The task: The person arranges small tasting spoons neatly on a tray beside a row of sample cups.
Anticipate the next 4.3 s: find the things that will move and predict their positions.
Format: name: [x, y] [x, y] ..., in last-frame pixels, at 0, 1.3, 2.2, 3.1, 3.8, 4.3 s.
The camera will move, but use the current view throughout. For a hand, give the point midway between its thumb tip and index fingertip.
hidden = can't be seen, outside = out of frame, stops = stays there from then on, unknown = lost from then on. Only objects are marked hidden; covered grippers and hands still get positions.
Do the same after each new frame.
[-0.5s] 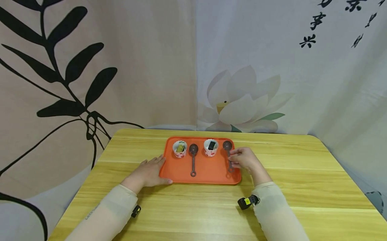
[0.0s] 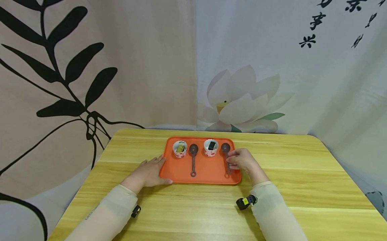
right hand: [223, 158] [222, 161] [221, 161] [222, 161] [225, 160] [234, 160]

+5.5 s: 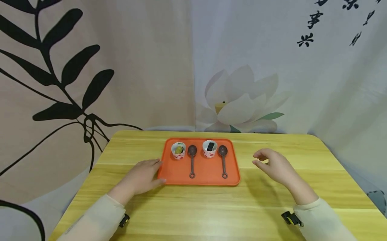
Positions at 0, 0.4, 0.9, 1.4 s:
left hand: [161, 171] [157, 168] [146, 158] unknown
right hand: [249, 160] [256, 156] [268, 152] unknown

